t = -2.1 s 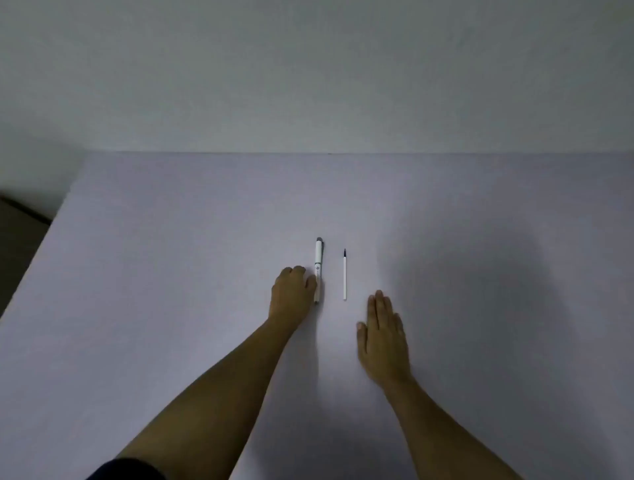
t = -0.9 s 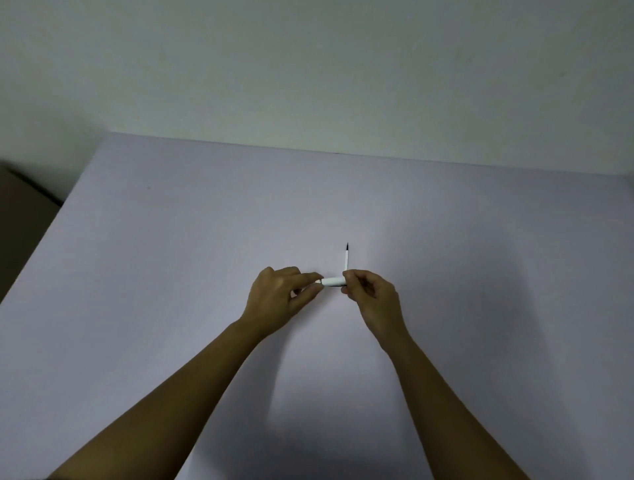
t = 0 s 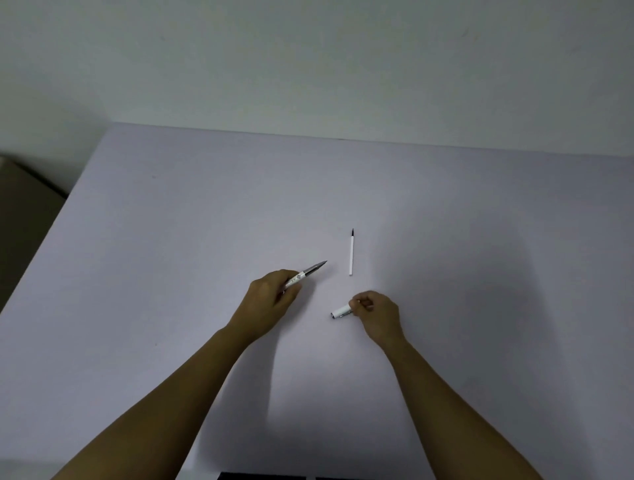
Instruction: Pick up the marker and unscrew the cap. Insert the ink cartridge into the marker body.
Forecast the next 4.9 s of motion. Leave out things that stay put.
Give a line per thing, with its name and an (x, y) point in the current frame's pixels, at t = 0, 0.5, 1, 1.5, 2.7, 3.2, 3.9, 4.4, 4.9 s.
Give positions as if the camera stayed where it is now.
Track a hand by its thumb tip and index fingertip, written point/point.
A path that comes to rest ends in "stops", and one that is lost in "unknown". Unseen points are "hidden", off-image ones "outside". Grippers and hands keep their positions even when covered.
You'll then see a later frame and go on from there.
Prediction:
white marker barrel: (289, 283) (292, 278) (316, 277) (321, 278) (316, 276) (316, 274) (314, 270) (301, 278) (295, 275)
gray marker tip section: (314, 267) (318, 262) (347, 277) (350, 278) (357, 274) (348, 272) (357, 260) (388, 253) (354, 322)
left hand: (296, 282)/(300, 278) (295, 281)/(304, 269) (319, 281)/(313, 276) (320, 281)/(315, 274) (317, 277)/(314, 269) (317, 275)/(313, 268) (314, 275)/(311, 266) (305, 285)/(299, 280) (297, 280)/(293, 276)
right hand: (352, 303)/(354, 302) (369, 275)/(368, 274) (348, 270)/(348, 286) (348, 271)/(346, 282) (347, 276)/(348, 265) (347, 270)/(349, 268) (351, 266)/(354, 254) (390, 256)/(387, 257) (352, 312)/(359, 321)

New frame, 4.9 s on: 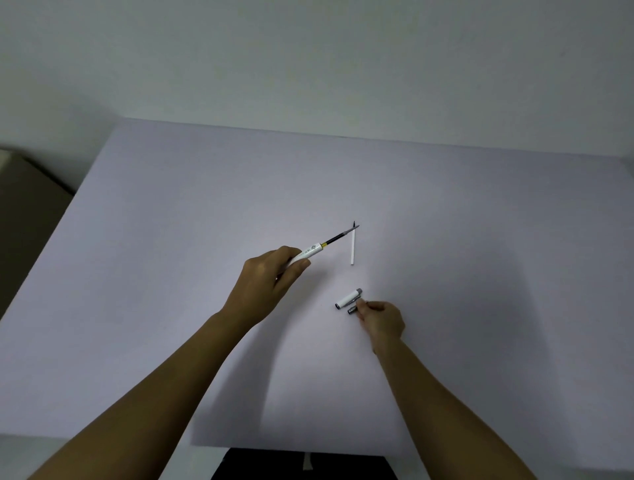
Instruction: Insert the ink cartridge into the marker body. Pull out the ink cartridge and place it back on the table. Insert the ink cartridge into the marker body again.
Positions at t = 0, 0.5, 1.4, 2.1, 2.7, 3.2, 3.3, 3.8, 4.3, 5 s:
white marker barrel: (302, 256) (309, 252) (306, 246) (307, 245) (303, 239) (307, 236) (307, 236) (304, 240) (298, 245) (308, 252)
gray marker tip section: (355, 309) (356, 303) (356, 303) (356, 303) (356, 303) (356, 303) (356, 303) (356, 303) (354, 305) (375, 231)
white ink cartridge: (353, 243) (353, 243) (353, 243) (353, 238) (349, 197) (347, 207) (344, 210) (332, 222) (326, 228) (340, 239)
clear ink cartridge with black and yellow section: (333, 240) (338, 237) (366, 243) stops
left hand: (304, 261)/(300, 258) (312, 257)/(307, 254) (308, 250)/(304, 250) (310, 248)/(306, 247) (306, 242)/(303, 239) (308, 240)/(307, 235) (309, 240)/(306, 235) (304, 242)/(304, 241) (297, 249)/(297, 247) (308, 257)/(309, 253)
right hand: (353, 299)/(360, 307) (351, 248)/(344, 245) (362, 233)/(369, 232) (352, 243)/(360, 238) (345, 207)/(344, 205) (344, 206)/(335, 201) (343, 207)/(329, 206) (371, 271)/(371, 275) (355, 299)/(365, 297) (387, 230)/(385, 224)

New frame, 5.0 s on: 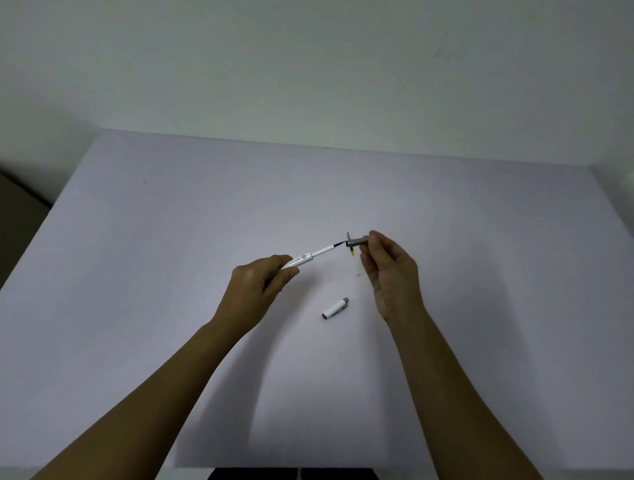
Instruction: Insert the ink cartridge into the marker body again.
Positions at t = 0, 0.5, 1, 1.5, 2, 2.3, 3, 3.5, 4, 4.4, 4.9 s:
gray marker tip section: (359, 241) (355, 242) (354, 242) (336, 254) (334, 270) (333, 265) (333, 257) stops
left hand: (293, 268)/(294, 265) (292, 269)/(291, 268) (289, 267)/(289, 265) (293, 270)/(295, 264) (300, 274)/(301, 266) (300, 272)/(301, 269) (301, 262)/(302, 261) (300, 260)/(300, 262) (305, 260)/(302, 262) (301, 263)/(300, 263) (297, 263)/(296, 262)
right hand: (370, 240)/(369, 234) (366, 240)/(365, 232) (367, 240)/(367, 232) (348, 252)/(346, 245) (342, 262)/(337, 276) (341, 260)/(340, 265) (336, 248)/(338, 263) (337, 251)/(338, 257) (337, 247)/(345, 263) (331, 255)/(334, 265) (330, 261)/(330, 255)

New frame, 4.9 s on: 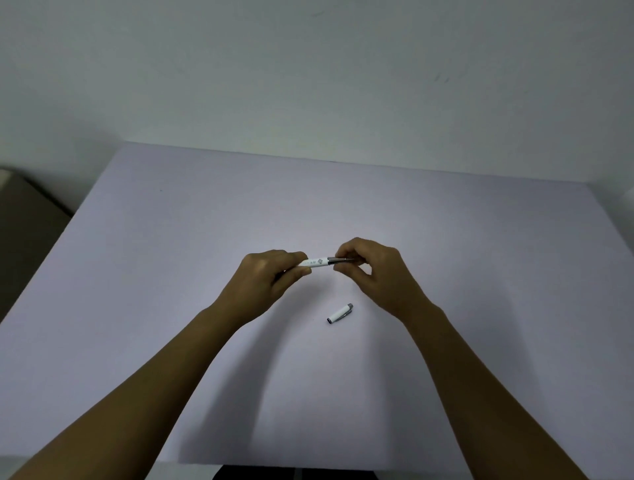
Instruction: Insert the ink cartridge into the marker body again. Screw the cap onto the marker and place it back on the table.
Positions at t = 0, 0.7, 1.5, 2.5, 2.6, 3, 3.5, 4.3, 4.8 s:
white marker barrel: (308, 263) (311, 266) (311, 264) (274, 272) (275, 272) (277, 264) (289, 263) (320, 273) (324, 266)
white marker cap with clip: (340, 314) (340, 314) (340, 314) (335, 306) (331, 293) (336, 247) (325, 255) (324, 253) (326, 247)
gray marker tip section: (342, 260) (341, 264) (343, 261) (306, 265) (306, 265) (306, 255) hidden hidden hidden
left hand: (307, 264)/(306, 264) (309, 267)/(309, 264) (311, 266)/(308, 265) (274, 273)/(272, 277) (274, 274)/(274, 277) (277, 267)/(274, 269) (290, 267)/(288, 268) (321, 277)/(315, 290) (325, 268)/(320, 272)
right hand: (338, 263)/(338, 258) (344, 249)/(347, 266) (335, 260)/(335, 264) (333, 297)/(342, 294) (331, 279)/(341, 280) (346, 240)/(354, 245) (333, 246)/(344, 253) (363, 272)/(366, 262) (344, 271)/(346, 258)

